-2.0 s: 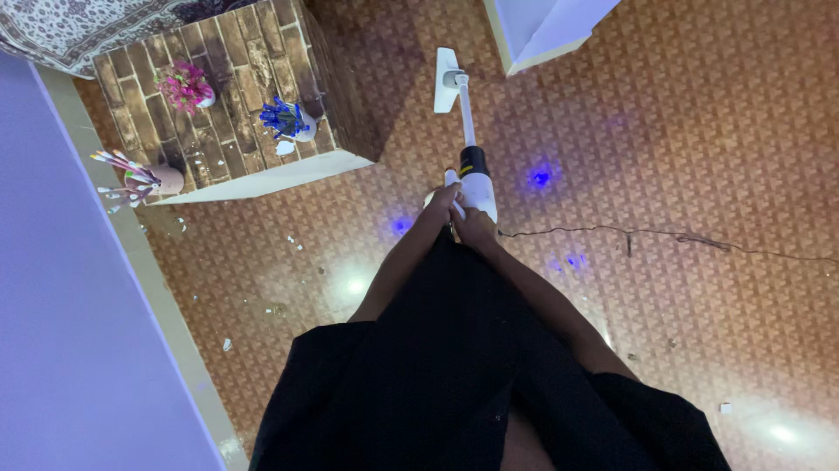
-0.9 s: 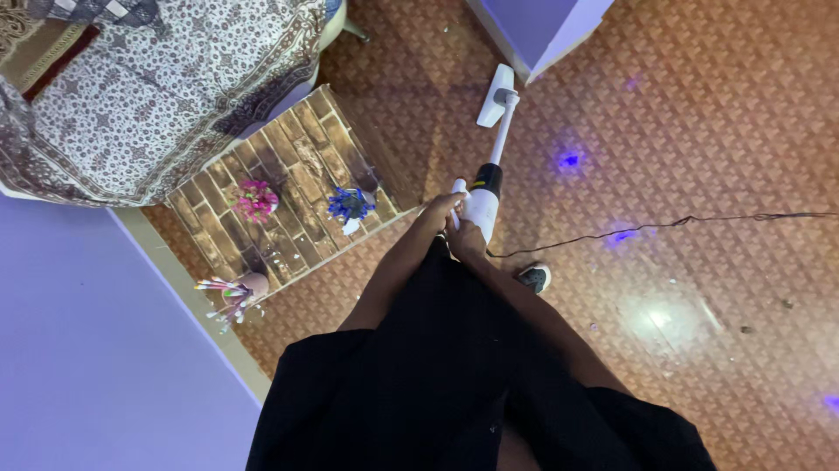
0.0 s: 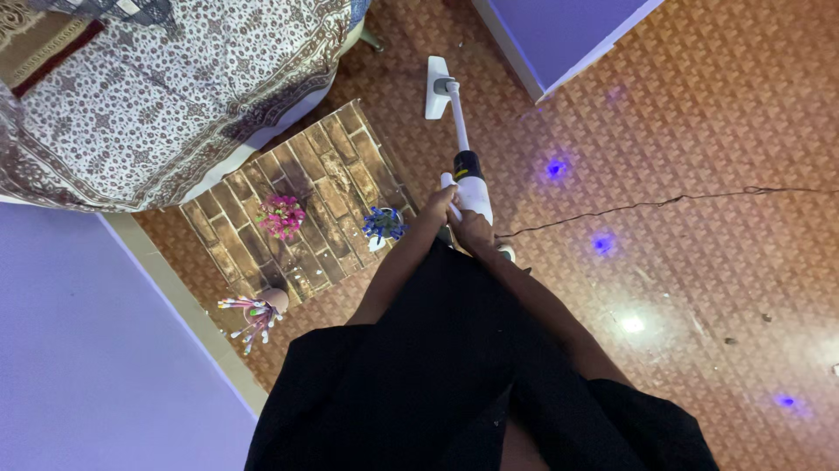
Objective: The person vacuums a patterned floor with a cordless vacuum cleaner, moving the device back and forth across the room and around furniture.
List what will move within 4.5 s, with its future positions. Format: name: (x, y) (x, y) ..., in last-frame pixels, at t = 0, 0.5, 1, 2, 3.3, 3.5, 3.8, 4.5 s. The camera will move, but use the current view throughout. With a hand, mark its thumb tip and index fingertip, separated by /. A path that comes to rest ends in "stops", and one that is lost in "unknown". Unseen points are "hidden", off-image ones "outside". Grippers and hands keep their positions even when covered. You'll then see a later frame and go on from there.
white stick vacuum cleaner: (467, 165) (507, 181) (489, 162) (482, 144) (548, 137) (550, 143) (566, 137) (534, 130)
left hand: (467, 165)/(464, 185) (498, 189)/(493, 203) (476, 163)/(471, 173) (474, 152)/(468, 164) (543, 160)/(545, 169) (549, 162)/(551, 172) (568, 153)/(570, 162) (525, 153)/(526, 165)
right hand: (446, 210)/(461, 218) (469, 218)/(480, 227) (437, 186)/(445, 204) (449, 185)/(462, 200) (527, 202)/(538, 205) (538, 206)/(548, 213) (550, 199)/(559, 205) (514, 195)/(525, 202)

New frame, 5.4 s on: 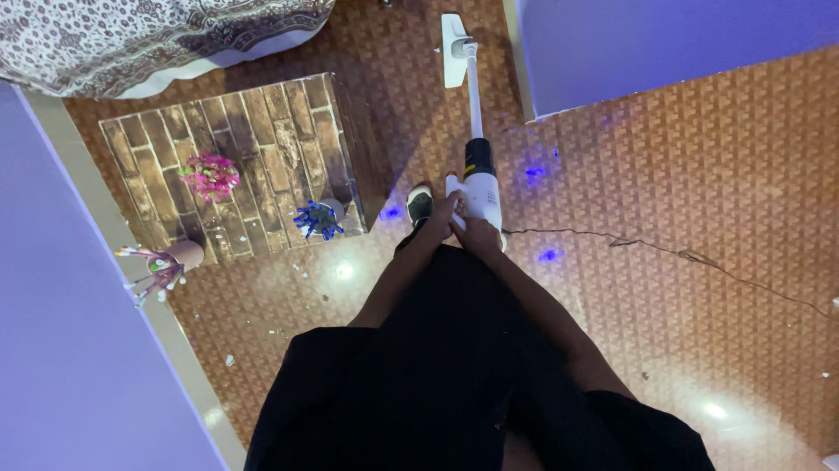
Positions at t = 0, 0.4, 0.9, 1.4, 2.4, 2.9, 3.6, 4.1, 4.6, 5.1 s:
white stick vacuum cleaner: (478, 156) (506, 191) (540, 213) (525, 151) (517, 145) (557, 183) (532, 79) (517, 27) (521, 61) (496, 121)
left hand: (467, 182)/(466, 192) (499, 216)/(500, 225) (538, 234)/(537, 249) (519, 165)/(517, 179) (512, 176)/(511, 182) (557, 203)/(557, 213) (521, 97)/(519, 111) (503, 54)/(502, 65) (512, 81)/(509, 94) (495, 132)/(488, 151)
right hand: (448, 221)/(464, 226) (483, 249)/(496, 251) (511, 264)/(521, 268) (492, 205)/(498, 205) (498, 213)/(511, 217) (539, 240)/(547, 242) (505, 149)/(512, 150) (487, 99)/(497, 110) (485, 126)/(495, 139) (460, 165)/(466, 179)

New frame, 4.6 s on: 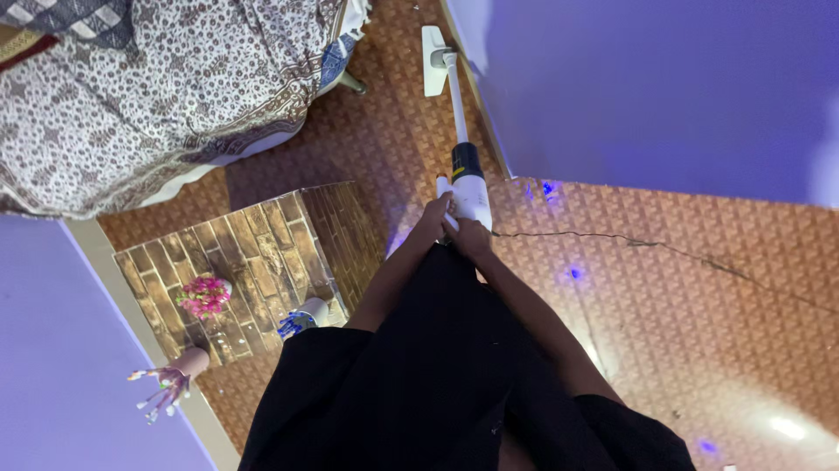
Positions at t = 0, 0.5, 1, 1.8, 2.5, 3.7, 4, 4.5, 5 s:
white stick vacuum cleaner: (465, 160) (447, 219) (413, 196) (382, 80) (409, 147) outside outside (419, 58) (423, 90)
left hand: (457, 181)/(457, 193) (444, 235)/(440, 253) (403, 213)/(397, 227) (372, 87)/(367, 105) (404, 167)/(398, 185) outside/(370, 8) outside/(379, 7) (417, 80)/(415, 94) (421, 115)/(422, 128)
right hand: (441, 220)/(456, 225) (423, 259)/(434, 266) (384, 237)/(395, 243) (354, 130)/(369, 142) (388, 200)/(403, 210) (361, 51)/(381, 70) (372, 52)/(393, 70) (411, 125)/(426, 145) (414, 159)/(431, 168)

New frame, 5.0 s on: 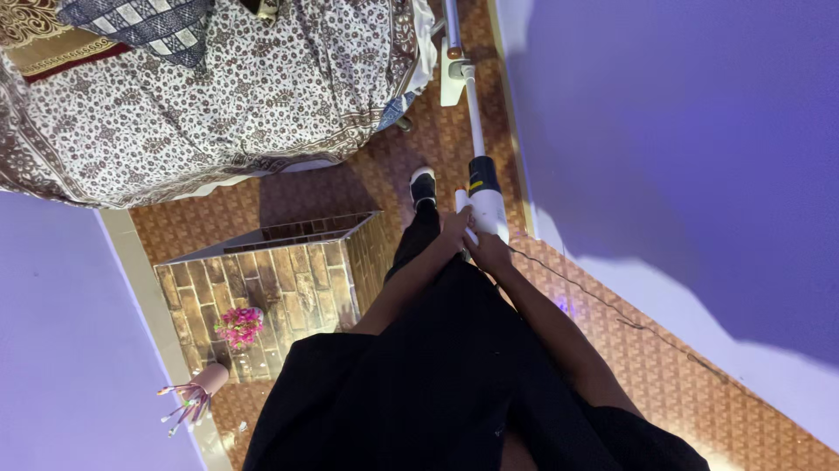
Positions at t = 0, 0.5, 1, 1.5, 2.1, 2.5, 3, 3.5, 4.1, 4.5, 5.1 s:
white stick vacuum cleaner: (482, 174) (453, 117) (450, 127) (490, 221) (485, 218) (471, 219) (522, 299) (526, 329) (419, 277) (399, 266) (455, 281)
left hand: (476, 197)/(475, 209) (446, 143)/(446, 155) (445, 154)/(446, 164) (493, 241)/(495, 252) (482, 240)/(486, 251) (471, 239)/(476, 247) (528, 324)/(535, 331) (532, 351)/(541, 366) (430, 290)/(435, 296) (412, 280)/(418, 284) (467, 299)/(473, 304)
right hand: (462, 235)/(474, 241) (433, 182)/(445, 191) (436, 190)/(454, 196) (490, 274)/(500, 268) (486, 281)/(490, 268) (472, 273)/(487, 267) (536, 341)/(542, 328) (542, 363)/(551, 354) (447, 328)/(456, 311) (429, 315)/(440, 301) (484, 329)/(496, 317)

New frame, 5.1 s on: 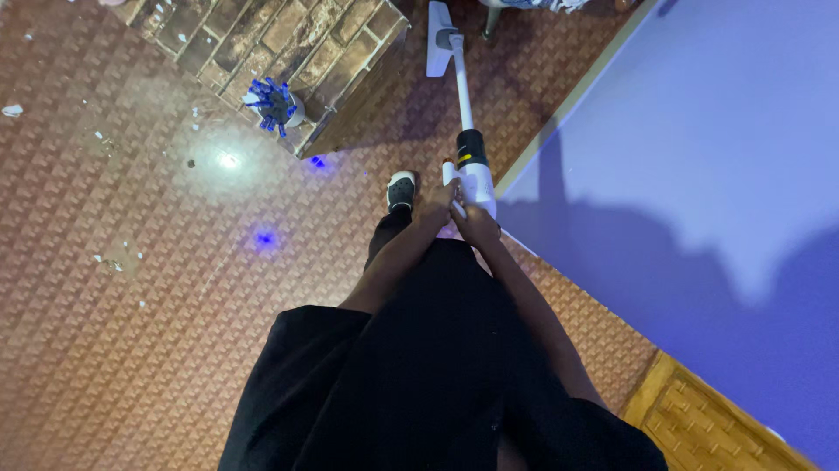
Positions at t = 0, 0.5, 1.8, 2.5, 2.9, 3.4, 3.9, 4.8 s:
white stick vacuum cleaner: (471, 147) (470, 241) (370, 363) (301, 439) (349, 424) (366, 432) (338, 445) outside
left hand: (465, 169)/(466, 178) (469, 261)/(468, 272) (374, 385)/(378, 388) (310, 451)/(316, 454) (352, 433)/(355, 439) (365, 444)/(366, 450) (343, 458)/(348, 464) outside
right hand: (449, 207)/(459, 212) (456, 288)/(463, 285) (382, 415)/(394, 405) outside/(343, 462) (354, 468)/(370, 462) (367, 470)/(378, 461) outside outside

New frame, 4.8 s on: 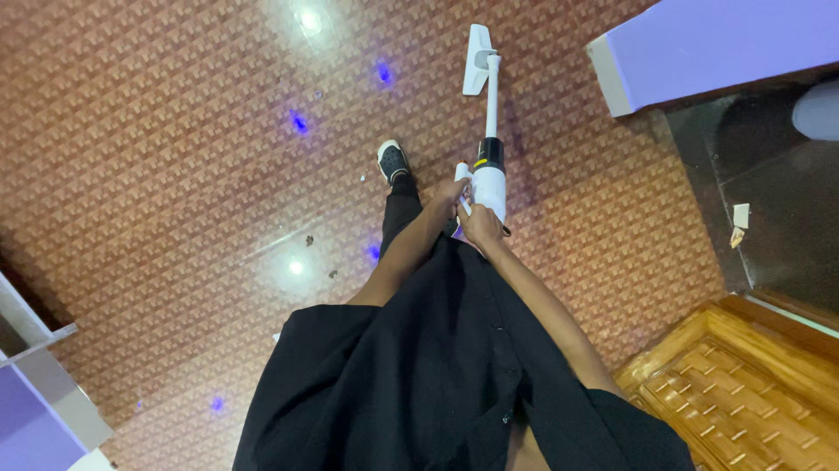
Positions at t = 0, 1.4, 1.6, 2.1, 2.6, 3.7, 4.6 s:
white stick vacuum cleaner: (490, 152) (351, 151) (381, 168) (446, 213) (416, 192) (332, 160) (412, 262)
left hand: (481, 167)/(478, 180) (346, 171)/(351, 181) (375, 189)/(378, 197) (437, 230)/(435, 238) (400, 207)/(399, 216) (320, 171)/(327, 183) (405, 278)/(404, 287)
right hand: (458, 206)/(468, 216) (344, 211)/(362, 215) (369, 226)/(388, 233) (423, 259)/(435, 268) (386, 239)/(398, 250) (325, 210)/(346, 220) (398, 298)/(409, 305)

